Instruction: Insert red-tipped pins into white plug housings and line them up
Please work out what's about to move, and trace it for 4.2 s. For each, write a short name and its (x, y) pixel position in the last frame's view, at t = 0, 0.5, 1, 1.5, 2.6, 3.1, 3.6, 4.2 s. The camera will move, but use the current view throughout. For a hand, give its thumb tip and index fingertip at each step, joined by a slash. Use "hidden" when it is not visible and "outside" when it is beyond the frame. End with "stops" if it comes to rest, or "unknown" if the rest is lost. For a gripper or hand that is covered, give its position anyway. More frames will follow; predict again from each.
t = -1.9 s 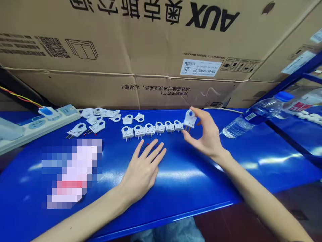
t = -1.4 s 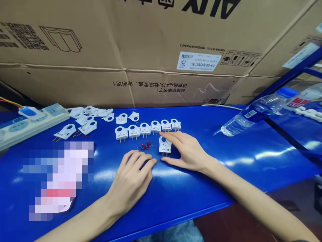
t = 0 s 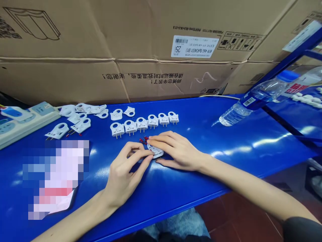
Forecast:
white plug housing: (156, 151) (157, 152) (157, 151) (157, 152) (157, 152) (168, 131) (184, 115) (184, 116)
left hand: (148, 155)/(153, 154) (148, 153)/(150, 152) (146, 151)/(148, 153) (147, 155)/(150, 155) (149, 154)/(150, 153) (145, 153)/(148, 149) (147, 155)/(148, 140) (148, 156)/(151, 145)
right hand: (156, 161)/(147, 142) (157, 163)/(147, 143) (157, 161)/(148, 141) (157, 161)/(147, 141) (157, 165)/(154, 149) (166, 144)/(165, 131) (183, 125)/(183, 116) (185, 125)/(182, 116)

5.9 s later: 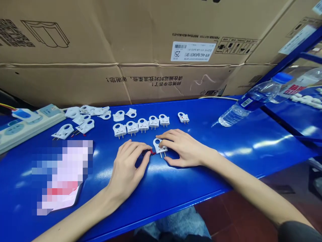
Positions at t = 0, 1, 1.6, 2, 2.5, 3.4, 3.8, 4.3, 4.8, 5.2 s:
white plug housing: (160, 146) (159, 147) (160, 145) (159, 146) (158, 147) (157, 148) (157, 149) (159, 139) (177, 114) (176, 117)
right hand: (165, 157)/(160, 150) (162, 160)/(154, 145) (162, 158)/(155, 143) (162, 159)/(156, 143) (163, 155)/(152, 142) (162, 156)/(154, 148) (162, 158)/(155, 151) (165, 149)/(161, 143) (179, 122)/(179, 115) (179, 125)/(178, 118)

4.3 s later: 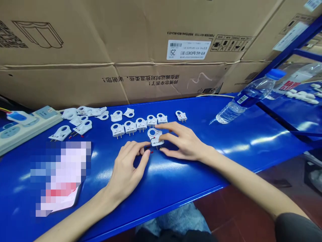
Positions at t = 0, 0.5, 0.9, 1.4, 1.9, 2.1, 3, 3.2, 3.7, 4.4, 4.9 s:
white plug housing: (155, 137) (175, 112) (173, 116) stops
white plug housing: (162, 118) (162, 118) (162, 118) (162, 118) (164, 126) (161, 132) (159, 142) stops
left hand: (148, 151)/(151, 145) (146, 152)/(150, 150) (144, 154)/(150, 151) (145, 153)/(150, 152) (146, 153)/(150, 153) (148, 153)/(153, 150) (152, 158)/(160, 144) (153, 159)/(161, 146) (153, 160)/(161, 147) (151, 154)/(153, 152) (150, 154)/(151, 153)
right hand: (163, 147)/(158, 142) (177, 121)/(176, 114) (176, 124)/(176, 117) (176, 124)/(174, 113) (167, 132)/(165, 128) (168, 137)/(165, 135) (161, 143)/(156, 139) (161, 142)/(158, 141) (162, 143)/(161, 142) (160, 150)/(160, 151) (159, 152)/(158, 150)

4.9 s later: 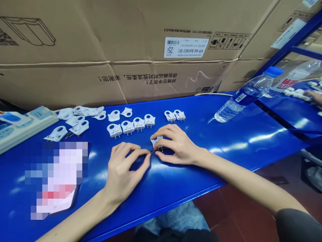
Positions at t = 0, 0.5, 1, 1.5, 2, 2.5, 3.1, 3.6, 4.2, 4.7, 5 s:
white plug housing: (157, 143) (157, 141) (154, 145) (153, 147) (153, 148) (153, 149) (152, 149) (153, 150) (153, 149) (162, 122) (162, 119)
left hand: (148, 153)/(149, 152) (147, 151)/(149, 150) (146, 152)/(147, 151) (145, 152)/(146, 153) (145, 154)/(146, 156) (145, 155)/(145, 159) (145, 156)/(146, 157) (144, 156)/(146, 156) (141, 154)/(146, 158) (144, 154)/(148, 152) (146, 156)/(150, 154)
right hand: (157, 151)/(156, 149) (158, 154)/(150, 132) (157, 156)/(148, 139) (156, 157)/(151, 144) (157, 161)/(155, 152) (157, 164)/(155, 154) (156, 164)/(154, 154) (156, 166)/(154, 155) (156, 165)/(156, 153) (162, 135)/(161, 125) (161, 130)/(161, 122)

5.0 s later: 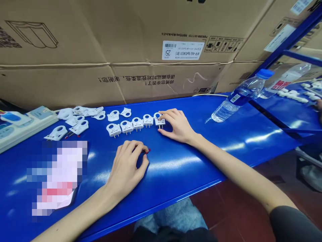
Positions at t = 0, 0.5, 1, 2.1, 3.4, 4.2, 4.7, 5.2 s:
white plug housing: (148, 120) (148, 120) (148, 120) (150, 140) (146, 142) (147, 139) (151, 133) (149, 133)
left hand: (145, 154)/(148, 153) (145, 153)/(150, 149) (145, 153)/(150, 153) (145, 151)/(149, 151) (139, 146)/(139, 146) (140, 146)/(143, 143) (146, 150)/(147, 149) (149, 154)/(152, 153)
right hand: (159, 130)/(159, 121) (160, 127)/(159, 120) (154, 135)/(148, 123) (156, 148)/(148, 137) (155, 146)/(149, 141) (155, 146)/(152, 144) (156, 139)/(155, 136) (156, 141)/(152, 139)

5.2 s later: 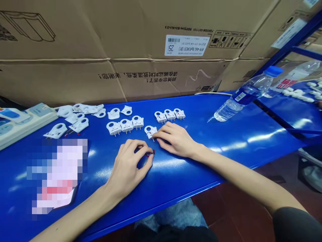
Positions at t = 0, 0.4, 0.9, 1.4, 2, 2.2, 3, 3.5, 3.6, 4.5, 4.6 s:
white plug housing: (150, 132) (151, 123) (150, 119) stops
white plug housing: (138, 122) (138, 122) (138, 122) (138, 122) (138, 122) (138, 122) (138, 122) (138, 129) (138, 132) (143, 136) (144, 137)
left hand: (150, 154)/(153, 152) (151, 153)/(154, 150) (151, 153)/(154, 149) (150, 154)/(154, 149) (150, 154)/(154, 149) (150, 154)/(154, 149) (152, 155)/(155, 150) (152, 155)/(155, 154) (151, 155)/(155, 154) (141, 145)/(145, 145) (141, 144)/(145, 142)
right hand: (157, 140)/(154, 137) (157, 139)/(150, 129) (157, 135)/(150, 124) (158, 128)/(152, 118) (159, 123)/(157, 113) (158, 122)/(157, 114) (150, 131)/(143, 120) (144, 133)/(139, 132) (146, 136)/(140, 135) (153, 143)/(146, 142) (153, 143)/(145, 143)

